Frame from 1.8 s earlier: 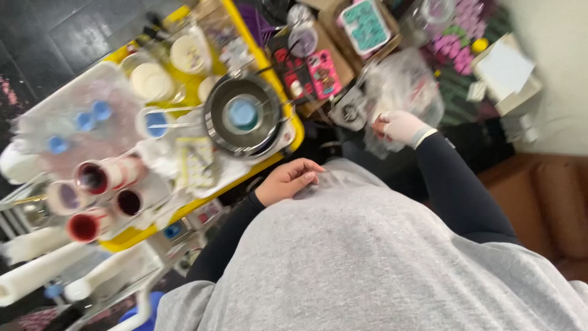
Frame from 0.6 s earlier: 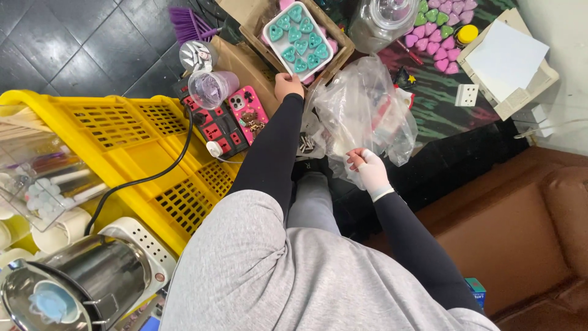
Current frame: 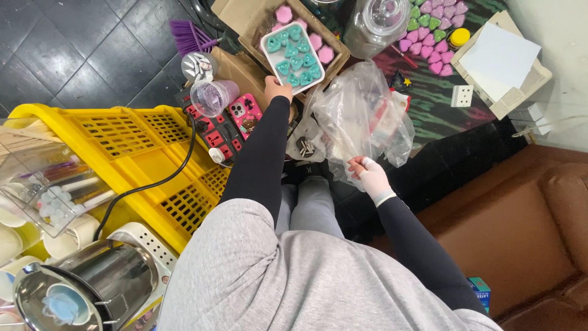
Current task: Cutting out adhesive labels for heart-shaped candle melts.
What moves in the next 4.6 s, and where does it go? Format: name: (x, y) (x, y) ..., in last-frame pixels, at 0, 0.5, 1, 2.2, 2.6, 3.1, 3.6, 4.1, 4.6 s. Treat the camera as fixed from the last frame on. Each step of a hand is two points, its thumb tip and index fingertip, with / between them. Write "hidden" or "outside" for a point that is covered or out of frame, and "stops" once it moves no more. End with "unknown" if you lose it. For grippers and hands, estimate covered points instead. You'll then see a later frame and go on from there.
white plastic tray: (292, 56) (297, 68) (321, 115) (434, 72) (425, 72) (428, 65) (426, 69) (424, 72) (422, 74)
clear plastic bag: (358, 120) (361, 118) (365, 132) (357, 78) stops
teal heart candle melt: hidden hidden hidden hidden hidden hidden (427, 82) (435, 83) (442, 70)
left hand: (287, 83)/(277, 82) (292, 98)/(283, 89) (310, 139)/(302, 128) (401, 113)/(397, 101) (400, 106)/(395, 99) (396, 106)/(391, 99) (397, 108)/(392, 101) (394, 113)/(389, 106) (392, 114)/(387, 109)
right hand: (353, 163)/(348, 163) (355, 165)/(350, 164) (371, 190)/(365, 190) (440, 105)/(440, 95) (426, 102)/(427, 93) (424, 92)/(432, 80) (415, 96)/(425, 86) (422, 94)/(432, 84) (432, 85)/(437, 72)

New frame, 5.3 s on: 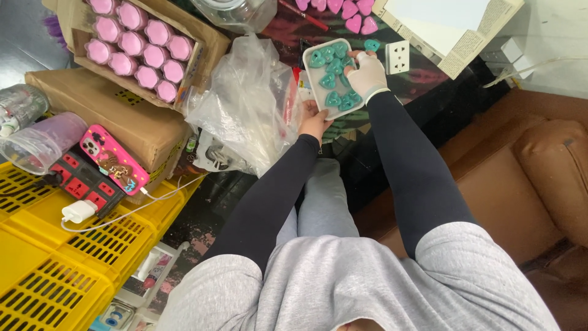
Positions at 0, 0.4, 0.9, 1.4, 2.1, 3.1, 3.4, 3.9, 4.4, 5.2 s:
white plastic tray: (334, 78) (334, 79) (334, 79) (327, 75) (324, 74) (321, 74) (321, 77) (319, 72) (320, 66) (305, 61)
teal heart candle melt: (348, 63) (347, 65) (355, 57) (344, 40) stops
teal heart candle melt: hidden hidden hidden hidden (331, 80) (327, 75) (364, 61) (358, 53) (349, 47) (349, 47)
teal heart candle melt: hidden hidden hidden hidden hidden hidden (329, 99) (329, 94) (324, 96) (353, 75)
teal heart candle melt: hidden hidden (323, 55) (315, 54) (313, 54) (305, 54) (302, 58) (297, 53) (300, 47) (281, 44)
left hand: (326, 110)/(319, 103) (327, 112)/(319, 102) (329, 108)/(319, 94) (324, 106)/(315, 93) (324, 107)/(314, 91) (318, 108)/(310, 92) (312, 114)/(303, 99) (310, 109)/(301, 93) (312, 106)/(303, 88) (300, 99)/(290, 84)
right hand: (347, 70)/(351, 56) (344, 77)/(352, 59) (352, 67)/(364, 50) (331, 83)/(345, 55) (326, 91)/(339, 67) (329, 87)/(328, 69) (360, 71)/(370, 52) (364, 63)/(360, 41) (330, 108)/(324, 86) (357, 85)/(357, 64)

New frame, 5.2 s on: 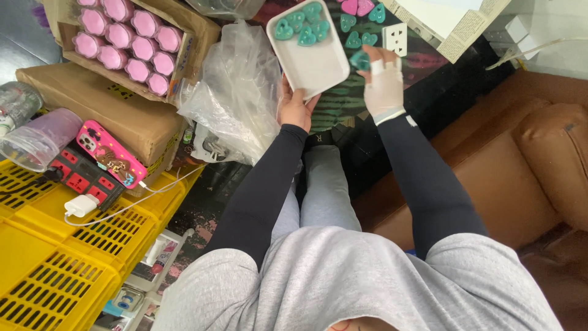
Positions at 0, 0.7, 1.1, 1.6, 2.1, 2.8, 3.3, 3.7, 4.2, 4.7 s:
white plastic tray: (308, 49) (314, 52) (321, 54) (322, 54) (292, 44) (309, 60) (317, 66) (321, 60) (317, 55) (312, 56)
teal heart candle melt: (360, 61) (357, 47) stops
teal heart candle melt: hidden (369, 52) (371, 53) (375, 55) (379, 58) stops
teal heart candle melt: hidden hidden (324, 46) (319, 53) (351, 87) (354, 64) hidden hidden hidden hidden
teal heart candle melt: hidden (331, 35) (338, 45) hidden hidden hidden hidden hidden hidden hidden
teal heart candle melt: hidden hidden hidden (321, 24) (279, 11) (308, 28) (320, 55) (317, 68) (317, 71) (324, 74)
teal heart candle melt: hidden hidden hidden (339, 21) (295, 1) (324, 26) (335, 48) hidden hidden hidden
teal heart candle melt: (283, 30) (294, 28) (307, 30) (307, 30) (265, 22) (293, 31) (307, 41) (310, 36) (307, 37) (300, 33)
left hand: (303, 89)/(292, 73) (302, 91)/(293, 74) (309, 94)/(302, 76) (310, 95)/(302, 77) (290, 86)/(278, 69) (294, 96)/(287, 81) (300, 97)/(295, 80) (301, 93)/(296, 76) (302, 95)/(297, 79) (297, 90)/(292, 74)
right hand: (361, 74)/(362, 51) (359, 54)/(366, 37) (318, 65)/(348, 29) (312, 65)/(327, 42) (347, 96)/(357, 79) (345, 61)/(355, 44) (320, 69)/(330, 43) (321, 79)/(328, 56) (313, 82)/(322, 58) (332, 86)/(321, 69)

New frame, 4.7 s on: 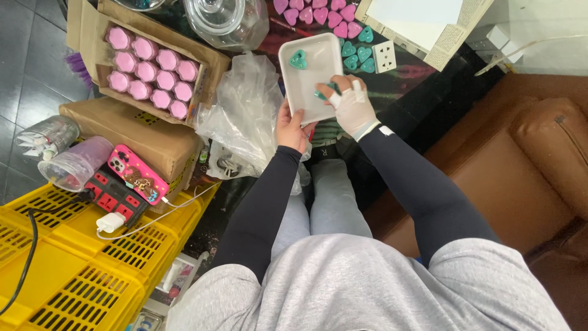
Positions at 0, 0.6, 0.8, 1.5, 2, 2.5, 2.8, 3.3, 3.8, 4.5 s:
white plastic tray: (312, 78) (294, 79) (295, 82) (323, 87) (297, 84) (294, 104) (293, 115) (288, 209) outside outside
teal heart candle melt: hidden (344, 84) (340, 66) (337, 66) (333, 67) (333, 67) (333, 67) hidden hidden hidden
teal heart candle melt: hidden (357, 86) (361, 70) (359, 70) (359, 70) (359, 70) (359, 70) hidden hidden hidden
teal heart candle melt: (323, 92) hidden hidden hidden (331, 81) (331, 81) (331, 81) hidden hidden hidden
teal heart candle melt: (299, 60) (281, 60) (283, 61) (314, 65) (361, 89) (353, 86) (357, 96) hidden hidden hidden
left hand: (301, 110)/(296, 96) (285, 111)/(278, 99) (284, 112)/(279, 101) (302, 115)/(300, 104) (289, 113)/(284, 105) (275, 133)/(274, 122) (272, 143)/(270, 132) (260, 228)/(261, 216) outside outside
right hand: (332, 102)/(318, 87) (341, 116)/(331, 100) (341, 96)/(332, 74) (316, 78)/(331, 57) (344, 89)/(366, 79) (348, 95)/(366, 81) (356, 108)/(357, 112) (326, 245)/(308, 204) outside/(261, 330) outside

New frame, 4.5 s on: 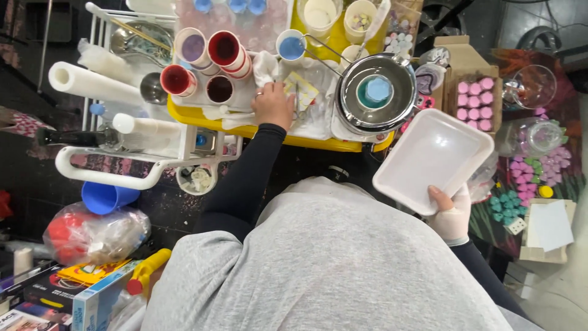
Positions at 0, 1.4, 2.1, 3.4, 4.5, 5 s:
white plastic tray: (433, 162) (453, 124) (412, 128) (309, 144) (256, 176) (258, 174)
yellow sheet of round labels: (301, 90) (286, 125) (290, 108) (257, 155) (265, 175) (268, 174)
small metal scissors: (298, 99) (298, 99) (298, 99) hidden (311, 117) (311, 114)
left hand: (294, 98)/(284, 85) (271, 127)/(268, 122) (282, 119)/(270, 104) (265, 172)/(246, 149) (262, 189)/(266, 179) (264, 187)/(269, 177)
right hand: (432, 190)/(443, 165) (458, 156)/(469, 121) (428, 147)/(432, 121) (340, 143)/(338, 122) (317, 127)/(336, 119) (317, 124)/(336, 116)

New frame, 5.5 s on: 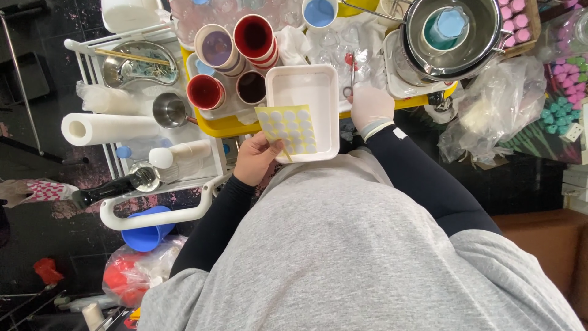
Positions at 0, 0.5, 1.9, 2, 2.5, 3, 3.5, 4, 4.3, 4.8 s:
white plastic tray: (303, 112) (305, 115) (347, 83) stops
yellow sheet of round labels: (288, 130) (289, 126) (322, 81) (321, 78) (340, 73) (353, 95) (348, 88) (350, 87) (346, 84) (315, 74)
small metal scissors: (351, 81) (351, 85) (390, 118) (390, 122) (388, 123) (390, 117) (390, 117) (393, 117) (394, 119) (400, 119)
left hand: (281, 142)/(287, 134) (282, 140)/(289, 131) (326, 97)/(313, 98) (326, 94)/(313, 98) (327, 94)/(323, 83) (328, 105)/(330, 86) (321, 93)/(329, 87) (342, 114)/(337, 86) (351, 114)/(353, 76) (298, 91)/(293, 90)
right hand: (351, 98)/(356, 100) (354, 99)/(356, 97) (402, 133)/(410, 131) (403, 134)/(411, 132) (402, 136)/(410, 134) (401, 133)/(408, 131) (400, 131)/(407, 129) (402, 132)/(410, 131) (404, 134)/(411, 132) (407, 131)/(415, 130)

